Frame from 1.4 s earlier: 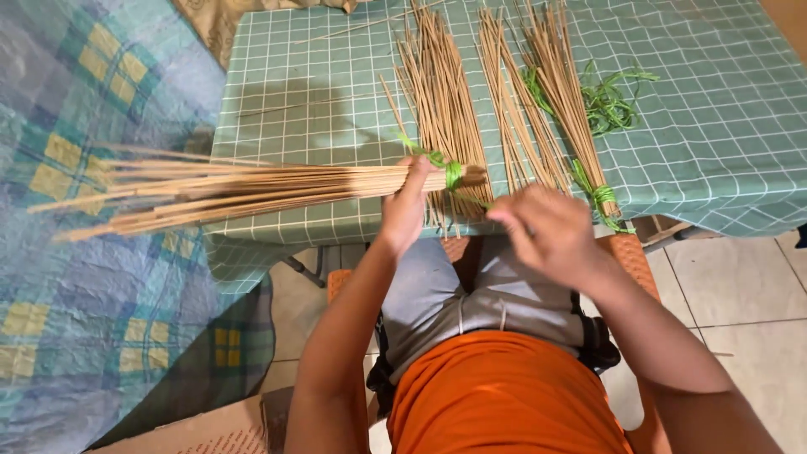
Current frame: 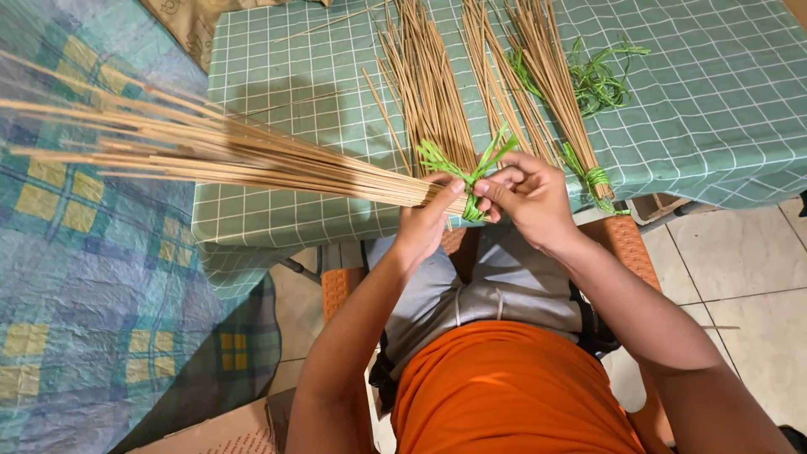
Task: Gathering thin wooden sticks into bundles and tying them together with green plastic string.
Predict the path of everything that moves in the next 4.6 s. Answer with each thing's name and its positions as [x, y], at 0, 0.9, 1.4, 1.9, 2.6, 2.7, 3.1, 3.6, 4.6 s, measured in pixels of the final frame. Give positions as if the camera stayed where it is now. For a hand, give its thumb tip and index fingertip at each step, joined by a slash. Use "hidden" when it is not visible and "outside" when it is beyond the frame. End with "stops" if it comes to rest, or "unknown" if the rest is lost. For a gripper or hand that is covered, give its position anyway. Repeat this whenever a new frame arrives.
tied bundle of wooden sticks: [258, 156] [255, 159] [254, 157] [261, 151] [253, 149] [255, 138] [269, 141] [290, 140] [376, 113]
green plastic string: [470, 183] [470, 201] [465, 208] [476, 207] [477, 210] [478, 209] [467, 198] [452, 194] [485, 241]
left hand: [467, 188]/[461, 179] [468, 182]/[462, 185] [464, 182]/[460, 184] [477, 188]/[465, 194] [493, 193]/[480, 201] [484, 196]/[472, 203] [453, 184]/[443, 190] [425, 160]/[430, 177] [482, 201]/[474, 191]
right hand: [480, 185]/[487, 159] [479, 194]/[499, 166] [475, 202]/[470, 194] [483, 189]/[481, 183] [499, 195]/[482, 189] [493, 197]/[484, 192] [487, 187]/[481, 182] [493, 188]/[491, 178] [465, 258]/[481, 188]

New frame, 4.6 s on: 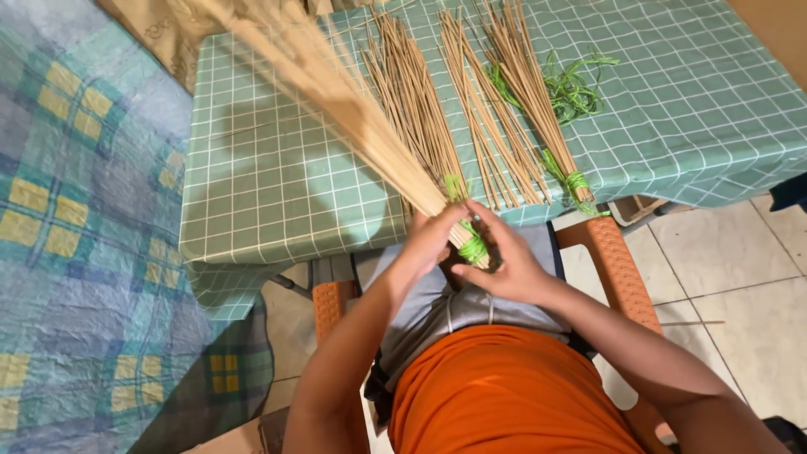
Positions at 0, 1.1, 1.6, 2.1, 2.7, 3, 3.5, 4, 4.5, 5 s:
tied bundle of wooden sticks: [359, 126] [537, 82] [515, 93] [508, 91] [521, 87] [523, 86] [516, 96] stops
green plastic string: [472, 247] [546, 140] [523, 144] [520, 142] [531, 139] [531, 139] [569, 165] stops
loose bunch of wooden sticks: [482, 116] [482, 116] [482, 116] [482, 116] [482, 116] [482, 116] [485, 131] [358, 118] [368, 118] [396, 132]
left hand: [467, 207]/[459, 198] [413, 171]/[414, 163] [422, 182]/[421, 177] [423, 183]/[422, 179] [427, 187]/[428, 182] [427, 187]/[428, 182] [446, 184]/[458, 191] [417, 168]/[433, 181] [415, 177]/[438, 169] [442, 184]/[462, 179]
right hand: [453, 264]/[465, 195] [552, 181]/[558, 146] [488, 203]/[505, 180] [517, 181]/[524, 167] [528, 173]/[538, 162] [531, 170]/[535, 169] [507, 204]/[507, 201] [462, 255]/[462, 229] [481, 237]/[485, 181] [465, 232]/[470, 214]

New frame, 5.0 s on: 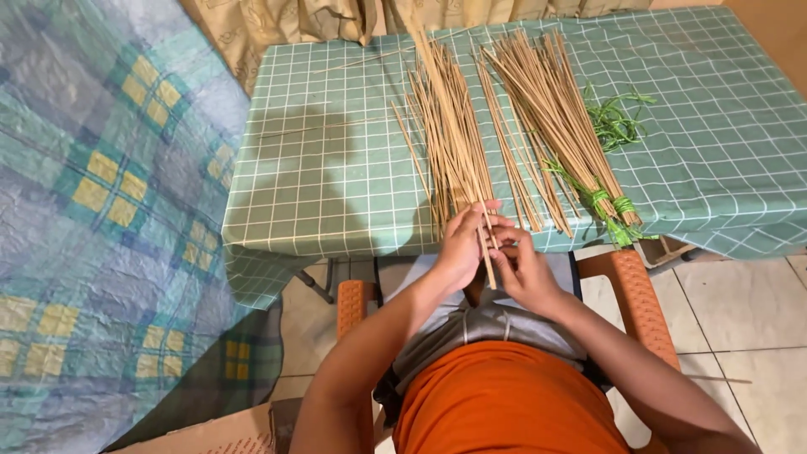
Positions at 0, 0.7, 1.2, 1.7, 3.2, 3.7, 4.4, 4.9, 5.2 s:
loose bunch of wooden sticks: [454, 145] [418, 127] [409, 127] [466, 133] [430, 144] [414, 129] [452, 138] [437, 117] [440, 124]
left hand: [475, 204]/[493, 202] [439, 188]/[448, 202] [447, 186]/[444, 205] [469, 194]/[482, 211] [476, 202]/[468, 211] [452, 190]/[470, 206] [455, 193]/[471, 222] [443, 188]/[458, 219] [440, 189]/[456, 218]
right hand: [491, 252]/[497, 235] [528, 234]/[520, 229] [530, 226]/[531, 229] [484, 266]/[487, 269] [525, 245]/[522, 245] [477, 290]/[478, 283] [479, 287]/[499, 255] [531, 234]/[552, 212] [538, 225]/[541, 218]

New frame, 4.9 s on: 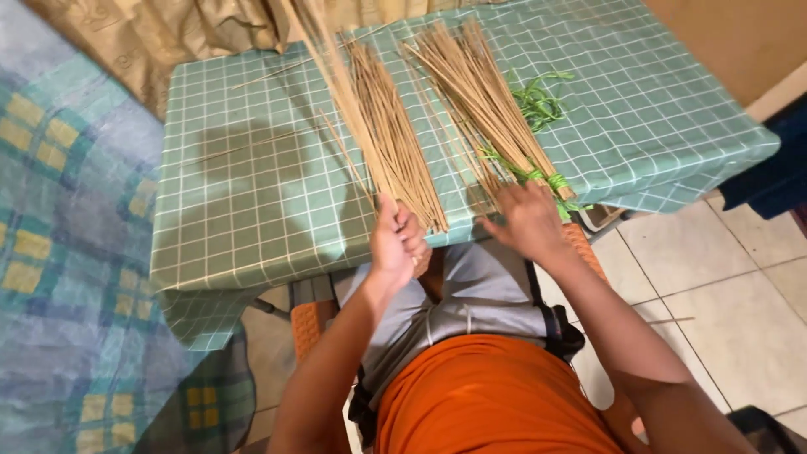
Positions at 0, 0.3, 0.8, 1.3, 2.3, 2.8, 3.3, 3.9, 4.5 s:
loose bunch of wooden sticks: [353, 124] [357, 130] [355, 132] [352, 140] [372, 150] [362, 144] [360, 145] [360, 146] [368, 148]
left hand: [380, 193]/[401, 222] [378, 194]/[399, 221] [374, 195]/[398, 219] [374, 196]/[403, 213] [386, 191]/[409, 202] [381, 193]/[401, 204] [373, 194]/[395, 207] [376, 194]/[399, 208] [398, 193]/[412, 212]
right hand: [476, 223]/[492, 199] [482, 212]/[484, 205] [506, 200]/[504, 192] [510, 196]/[510, 196] [429, 301]/[431, 278] [446, 240]/[433, 225] [465, 215]/[466, 217] [480, 210]/[482, 219] [433, 292]/[437, 291]

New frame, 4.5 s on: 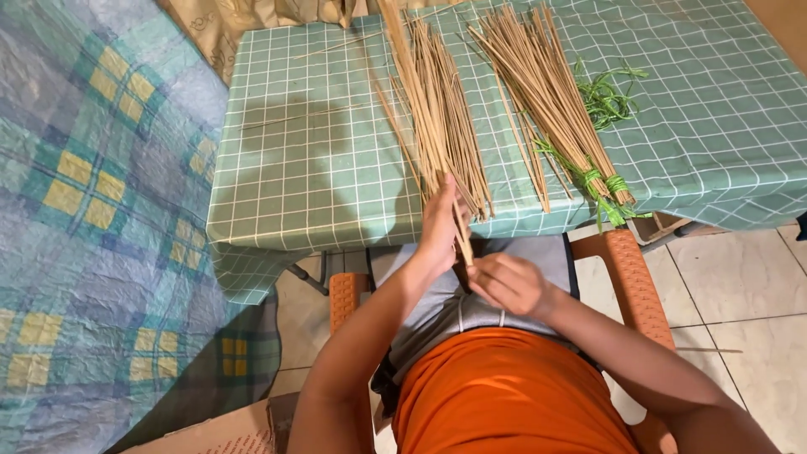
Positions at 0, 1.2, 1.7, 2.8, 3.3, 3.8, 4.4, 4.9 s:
loose bunch of wooden sticks: [425, 126] [406, 119] [406, 117] [400, 113] [406, 120] [402, 110] [415, 121] [432, 122]
left hand: [449, 175]/[461, 197] [426, 175]/[447, 208] [412, 172]/[440, 204] [420, 168]/[449, 193] [423, 172]/[451, 202] [407, 168]/[435, 194] [430, 168]/[456, 192] [440, 174]/[463, 201]
right hand: [472, 278]/[475, 278] [461, 275]/[469, 254] [483, 222]/[473, 209] [508, 230]/[509, 235] [466, 267]/[463, 265] [487, 205]/[492, 191] [503, 258]/[500, 246] [468, 254]/[480, 233]

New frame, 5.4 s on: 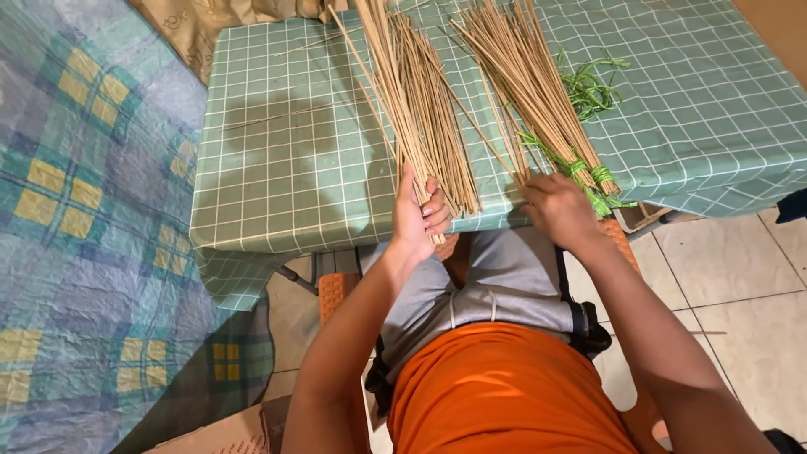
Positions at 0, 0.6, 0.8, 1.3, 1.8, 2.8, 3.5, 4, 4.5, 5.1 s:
loose bunch of wooden sticks: [403, 116] [412, 118] [412, 117] [412, 122] [392, 110] [405, 120] [420, 127] [441, 128] [388, 114] [393, 113]
left hand: [403, 162]/[430, 190] [420, 167]/[450, 190] [429, 169]/[451, 197] [408, 169]/[444, 200] [399, 163]/[428, 193] [429, 168]/[450, 189] [412, 168]/[445, 198] [436, 181]/[460, 216] [392, 164]/[420, 193] [396, 167]/[424, 195]
right hand: [523, 206]/[521, 191] [485, 250]/[483, 248] [463, 277]/[459, 270] [484, 244]/[474, 236] [495, 205]/[499, 193] [484, 279]/[477, 266] [455, 266]/[457, 236] [462, 272]/[470, 211] [499, 218]/[493, 178] [517, 202]/[515, 197]

